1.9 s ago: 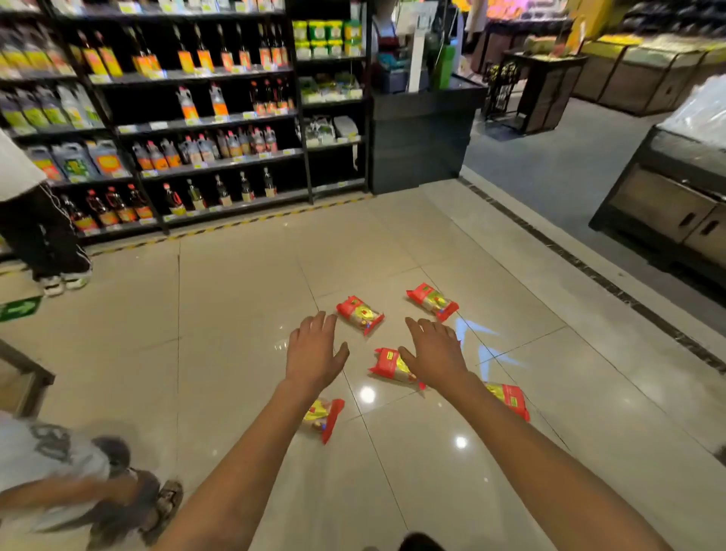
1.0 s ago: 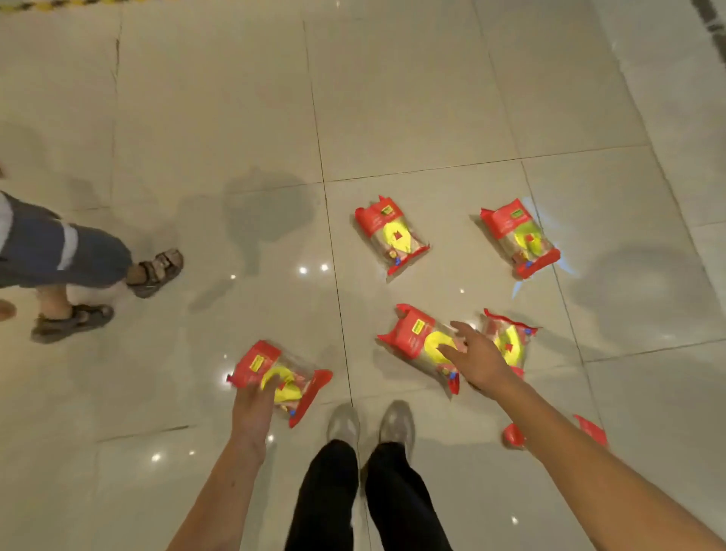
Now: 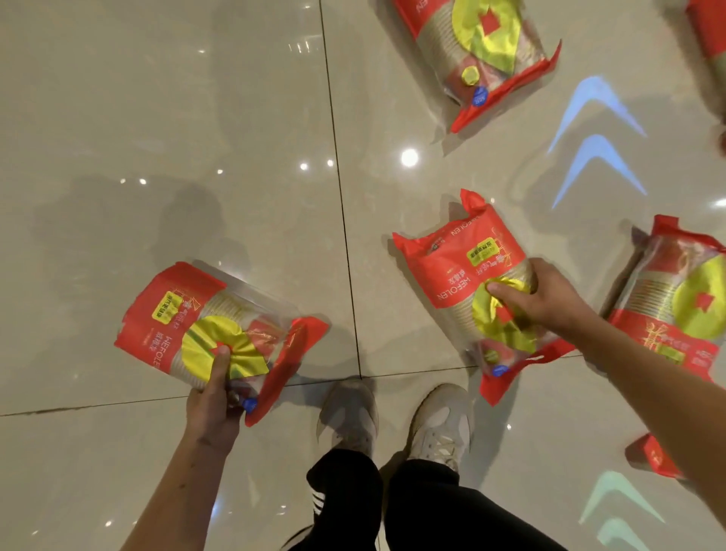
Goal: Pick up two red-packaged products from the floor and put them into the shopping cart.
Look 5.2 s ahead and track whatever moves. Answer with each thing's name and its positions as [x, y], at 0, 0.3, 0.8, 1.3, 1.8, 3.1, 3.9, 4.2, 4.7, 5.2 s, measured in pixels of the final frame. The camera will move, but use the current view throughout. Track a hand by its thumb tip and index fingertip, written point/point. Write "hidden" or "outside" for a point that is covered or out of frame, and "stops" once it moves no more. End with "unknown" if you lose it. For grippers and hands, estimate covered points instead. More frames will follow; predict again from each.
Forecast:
left hand: [229, 346]/[231, 349] [238, 366]/[236, 365] unknown

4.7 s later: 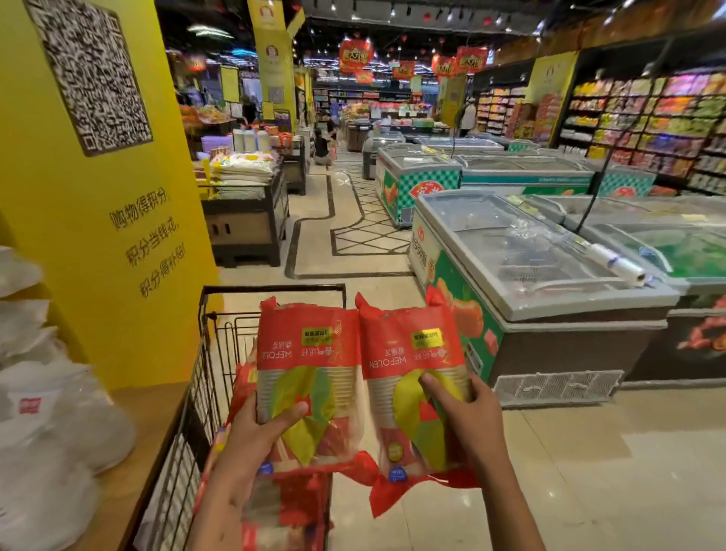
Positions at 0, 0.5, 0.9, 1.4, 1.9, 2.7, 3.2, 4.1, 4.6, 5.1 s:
red and gold packet: [310, 386] [326, 298] [304, 261] [271, 290] [289, 339] [276, 345] [292, 331] hidden hidden hidden
red and gold packet: [417, 394] [393, 299] [357, 251] [296, 268] [295, 316] [284, 322] [294, 305] hidden hidden hidden
left hand: [311, 408]/[290, 382] [334, 305]/[314, 299] [312, 272]/[293, 274] [275, 297]/[254, 316] [296, 342]/[283, 365] [284, 342]/[268, 389] [268, 327]/[249, 350] outside unknown
right hand: [425, 379]/[441, 377] [396, 284]/[404, 287] [358, 244]/[362, 247] [289, 262]/[287, 276] [282, 315]/[287, 330] [276, 329]/[277, 327] [253, 314]/[234, 317] outside unknown

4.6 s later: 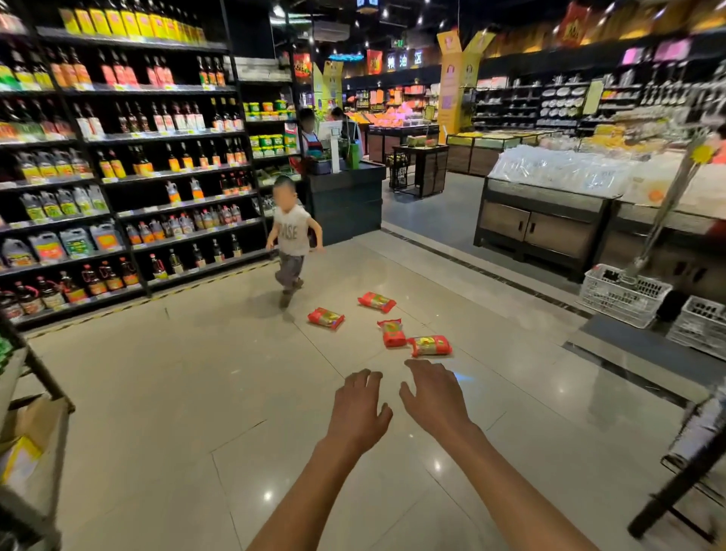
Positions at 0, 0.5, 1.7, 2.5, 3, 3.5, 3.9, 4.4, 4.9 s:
red and gold packet: [392, 332] [392, 332] [392, 332] [392, 332] [396, 323] [425, 261] [458, 204] [494, 185] [525, 196]
red and gold packet: [430, 345] [430, 345] [430, 345] [430, 345] [435, 334] [451, 266] [477, 205] [513, 191] [522, 213]
left hand: [387, 402]/[379, 370] [373, 295]/[371, 279] [408, 249]/[408, 245] [395, 333]/[382, 338] [397, 324]/[391, 328] [423, 261]/[418, 261] [449, 206]/[447, 203] [480, 186]/[484, 185] [506, 197]/[523, 200]
right hand: [402, 382]/[406, 361] [391, 292]/[395, 289] [419, 256]/[423, 255] [426, 340]/[427, 353] [430, 331]/[439, 338] [450, 265]/[461, 269] [477, 203]/[489, 206] [508, 193]/[521, 190] [510, 213]/[520, 218]

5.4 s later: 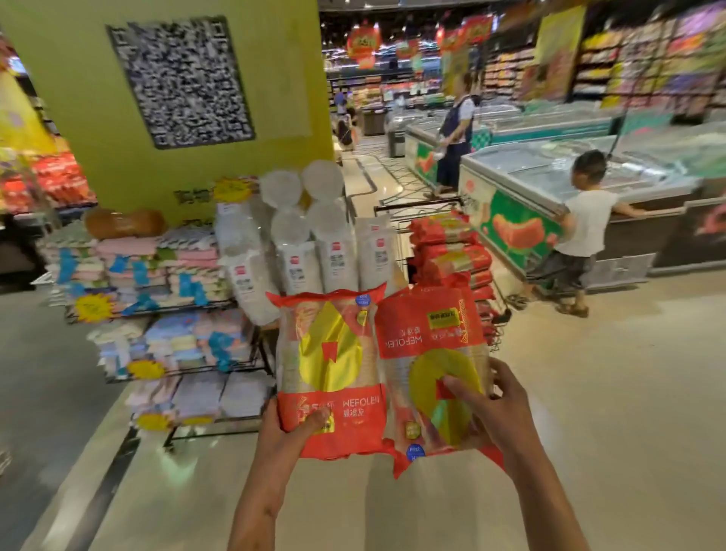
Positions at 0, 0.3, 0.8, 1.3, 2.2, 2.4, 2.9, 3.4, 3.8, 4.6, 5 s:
red and gold packet: [330, 373] [414, 326] [457, 253] [479, 208] [472, 188] [461, 183] [447, 220] [467, 217] [464, 226] [468, 214] [468, 214]
red and gold packet: [436, 373] [510, 322] [526, 248] [532, 205] [503, 179] [482, 174] [448, 187] [438, 203] [437, 207] [449, 185] [449, 185]
left hand: [332, 413]/[303, 387] [420, 351]/[394, 334] [464, 265]/[440, 257] [488, 213]/[467, 214] [490, 189]/[465, 202] [477, 182]/[452, 197] [460, 223]/[451, 235] [477, 217]/[473, 238] [471, 232]/[472, 241] [474, 210]/[473, 232] [523, 213]/[537, 215]
right hand: [448, 381]/[472, 359] [522, 323]/[543, 313] [534, 251]/[548, 248] [539, 206]/[548, 204] [506, 185]/[506, 181] [485, 180]/[483, 177] [446, 189]/[443, 194] [435, 207]/[431, 208] [433, 209]/[429, 215] [437, 194]/[422, 188] [503, 196]/[486, 197]

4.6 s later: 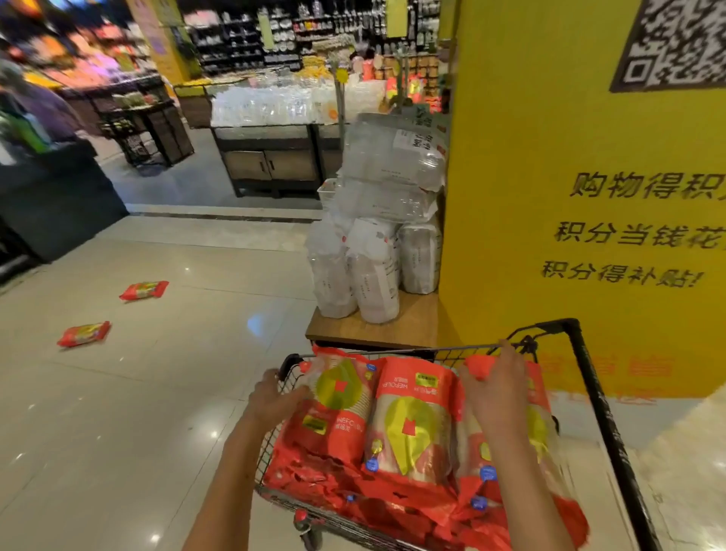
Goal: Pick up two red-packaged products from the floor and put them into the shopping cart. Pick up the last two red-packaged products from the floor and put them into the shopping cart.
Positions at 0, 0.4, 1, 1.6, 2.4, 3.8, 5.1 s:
red and gold packet: [84, 334] [84, 334] [84, 334] [84, 334] [84, 334] [84, 334] [71, 298]
red and gold packet: [144, 291] [144, 291] [144, 291] [144, 291] [144, 291] [144, 291] [109, 273]
left hand: [311, 389]/[277, 372] [153, 377]/[112, 358] outside outside outside [44, 260]/[39, 265] [74, 293]/[66, 302]
right hand: [457, 371]/[502, 346] [194, 345]/[215, 311] outside/[6, 324] outside [11, 211]/[18, 203] [73, 238]/[76, 238] [103, 269]/[111, 268]

